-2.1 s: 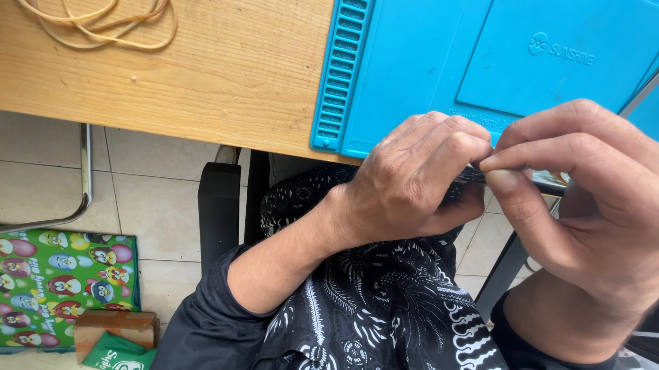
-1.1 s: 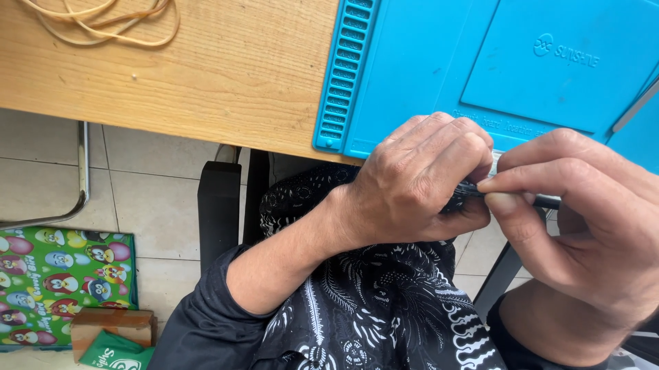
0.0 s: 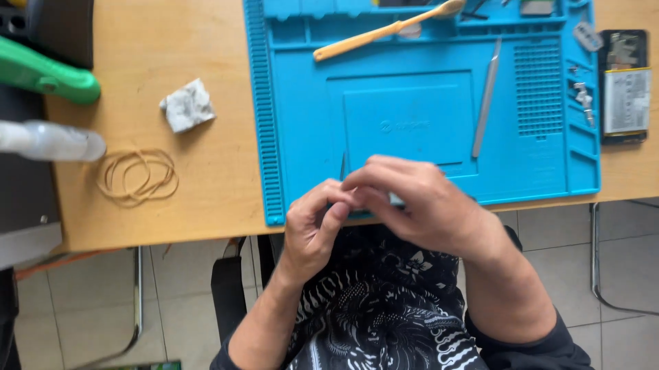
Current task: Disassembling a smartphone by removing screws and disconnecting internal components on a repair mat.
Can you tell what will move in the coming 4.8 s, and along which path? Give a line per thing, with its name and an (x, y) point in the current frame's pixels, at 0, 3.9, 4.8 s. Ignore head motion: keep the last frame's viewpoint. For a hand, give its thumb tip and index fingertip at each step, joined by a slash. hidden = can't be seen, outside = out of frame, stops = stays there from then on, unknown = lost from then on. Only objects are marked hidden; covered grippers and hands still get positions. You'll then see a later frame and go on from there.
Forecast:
left hand: (344, 205)/(358, 206) (350, 165)/(339, 160) (371, 165)/(368, 162)
right hand: (354, 195)/(346, 191) (555, 117)/(532, 110) (516, 229)/(518, 221)

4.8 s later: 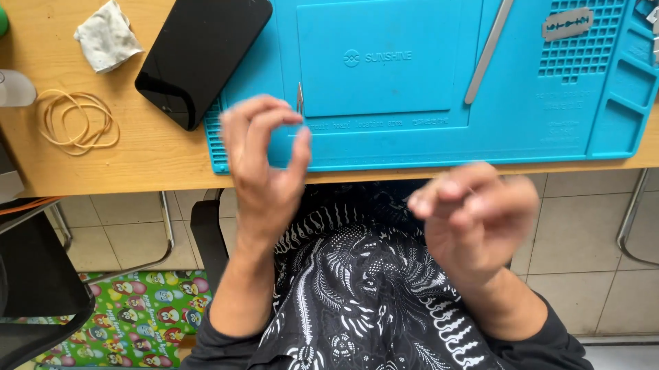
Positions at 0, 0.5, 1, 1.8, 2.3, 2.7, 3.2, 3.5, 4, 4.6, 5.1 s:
small scalpel blade: (300, 100) (300, 100) (300, 100) (300, 100) (304, 97) (303, 98) (350, 172) (388, 232) (400, 238) (390, 234) (382, 212)
small scalpel blade: hidden (393, 252) (391, 253) (443, 191) (447, 192) (448, 194) (447, 201) (445, 214) (434, 216) (431, 219) (467, 197)
left hand: (302, 127)/(297, 123) (393, 274)/(393, 241) (392, 276)/(392, 242) (310, 114)/(296, 80) (309, 120)/(296, 83) (307, 123)/(296, 83) (336, 170)/(318, 153) (382, 236)/(369, 219) (389, 238)/(380, 204) (376, 222)/(370, 209) (372, 214)/(362, 211)
right hand: (463, 220)/(470, 209) (412, 274)/(416, 283) (410, 279)/(418, 282) (462, 187)/(468, 191) (467, 190)/(472, 193) (467, 194)/(471, 195) (461, 222)/(469, 211) (457, 232)/(467, 222) (450, 229)/(445, 208) (451, 222)/(440, 210) (483, 201)/(478, 190)

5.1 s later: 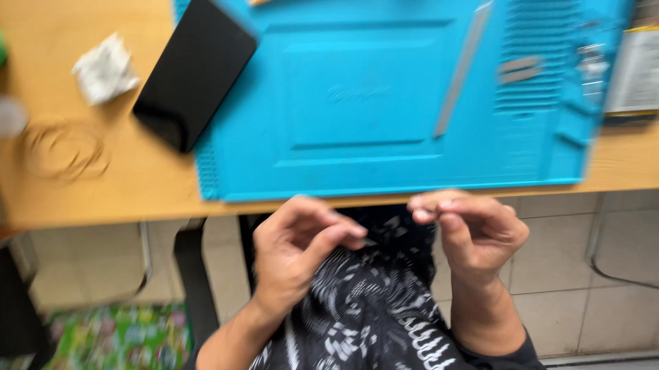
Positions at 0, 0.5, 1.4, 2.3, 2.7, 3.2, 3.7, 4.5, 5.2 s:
black smartphone screen assembly: (195, 74) (195, 74) (195, 74) (278, 113) (352, 154) (318, 157) (303, 148) (311, 148) (318, 142)
small scalpel blade: (357, 228) (351, 210) (351, 238) hidden hidden (349, 161) (290, 171) (291, 173) (295, 168)
small scalpel blade: (432, 212) outside hidden hidden hidden hidden hidden hidden hidden
left hand: (346, 228)/(337, 226) (334, 217)/(329, 215) (335, 250)/(334, 243) (268, 151)/(226, 97) (293, 165)/(299, 147) (273, 162)/(265, 150) (254, 159)/(258, 145) (256, 158)/(264, 146) (257, 166)/(269, 146)
right hand: (446, 215)/(441, 205) outside (387, 260)/(382, 235) (421, 368)/(423, 368) (386, 120)/(386, 122) (365, 177)/(376, 175) (298, 187)/(302, 184) (298, 186)/(298, 186) (299, 170)/(311, 171)

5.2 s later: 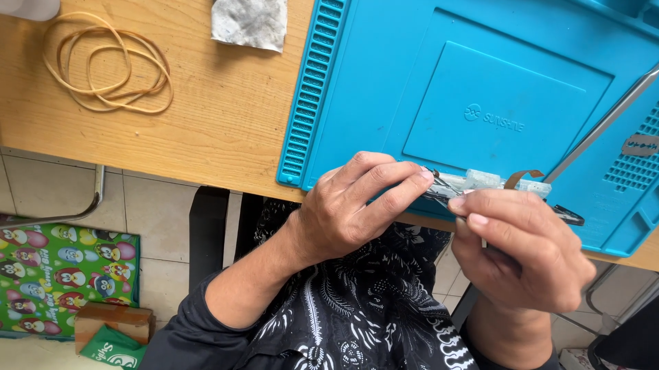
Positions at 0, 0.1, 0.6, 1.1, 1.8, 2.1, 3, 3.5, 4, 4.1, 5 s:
black smartphone screen assembly: (494, 192) (491, 194) (493, 194) (491, 192) (485, 204) (477, 195) (443, 195) (471, 194) (505, 246) (531, 298) outside
small scalpel blade: (450, 209) (446, 213) (443, 212) (445, 202) (435, 211) (442, 205) (444, 205) hidden hidden hidden hidden
left hand: (408, 194)/(427, 174) (409, 194)/(428, 175) (408, 195)/(426, 175) (407, 193)/(426, 173) (409, 198)/(426, 178) (409, 193)/(424, 175) (412, 195)/(425, 180) (408, 185)/(421, 178) (421, 239)/(427, 235) (451, 284)/(466, 278) (472, 294)/(491, 275)
right hand: (460, 216)/(479, 224) (458, 224)/(477, 232) (449, 234)/(465, 234) (452, 219)/(469, 222) (435, 239)/(441, 241) (449, 221)/(464, 227) (455, 193)/(469, 205) (605, 276)/(619, 260) (652, 266)/(658, 264) (643, 270)/outside (619, 298)/(628, 298)

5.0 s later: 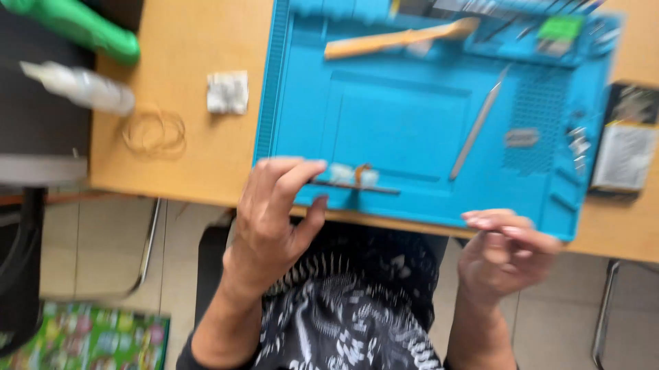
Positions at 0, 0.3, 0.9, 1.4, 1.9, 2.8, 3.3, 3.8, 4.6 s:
black smartphone screen assembly: (345, 184) (370, 186) (454, 67) (451, 49) (445, 50) (445, 51) (444, 49) (448, 53) (446, 54)
small scalpel blade: hidden hidden (542, 21) (507, 45) (480, 65) (463, 78) (442, 64) (423, 80) (419, 86)
left hand: (327, 197)/(322, 172) (348, 188)/(325, 178) (423, 45)/(420, 37) (427, 62)/(429, 49) (429, 63)/(431, 50) (431, 60)/(432, 51) (429, 59)/(428, 51) (425, 71)/(425, 62) (423, 69)/(422, 66)
right hand: (503, 235)/(511, 235) (469, 206)/(471, 207) outside (593, 54)/(574, 62) (472, 84)/(480, 80) (475, 72)/(486, 71) (472, 84)/(499, 56) (433, 104)/(442, 84) (422, 116)/(431, 94)

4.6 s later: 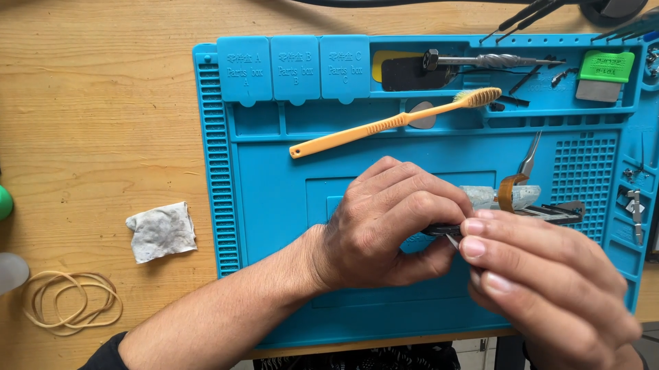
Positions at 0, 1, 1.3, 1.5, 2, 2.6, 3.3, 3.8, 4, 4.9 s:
black smartphone screen assembly: (499, 209) (482, 203) (467, 219) (463, 224) (476, 231) (474, 228) (484, 238) (545, 262) (558, 265) (532, 260)
flat black pry card: (410, 74) (410, 74) (410, 74) (410, 74) (410, 74) (410, 74) (410, 74) (428, 62) (416, 60) (409, 60)
left hand: (461, 229)/(458, 221) (477, 225)/(466, 213) (479, 218)/(450, 218) (480, 219)/(453, 220) (472, 231)/(445, 232) (470, 231)/(444, 232) (425, 200)/(414, 198) (408, 70)/(395, 44) (404, 75)/(395, 35) (402, 47)/(392, 55)
right hand: (468, 296)/(484, 279) (484, 226)/(490, 223) (471, 219)/(477, 212) (472, 225)/(483, 222) (470, 251)/(477, 245) (471, 251)/(478, 247) (478, 248)/(482, 238) (485, 255)/(488, 256) (485, 259)/(489, 254) (481, 244)/(488, 244)

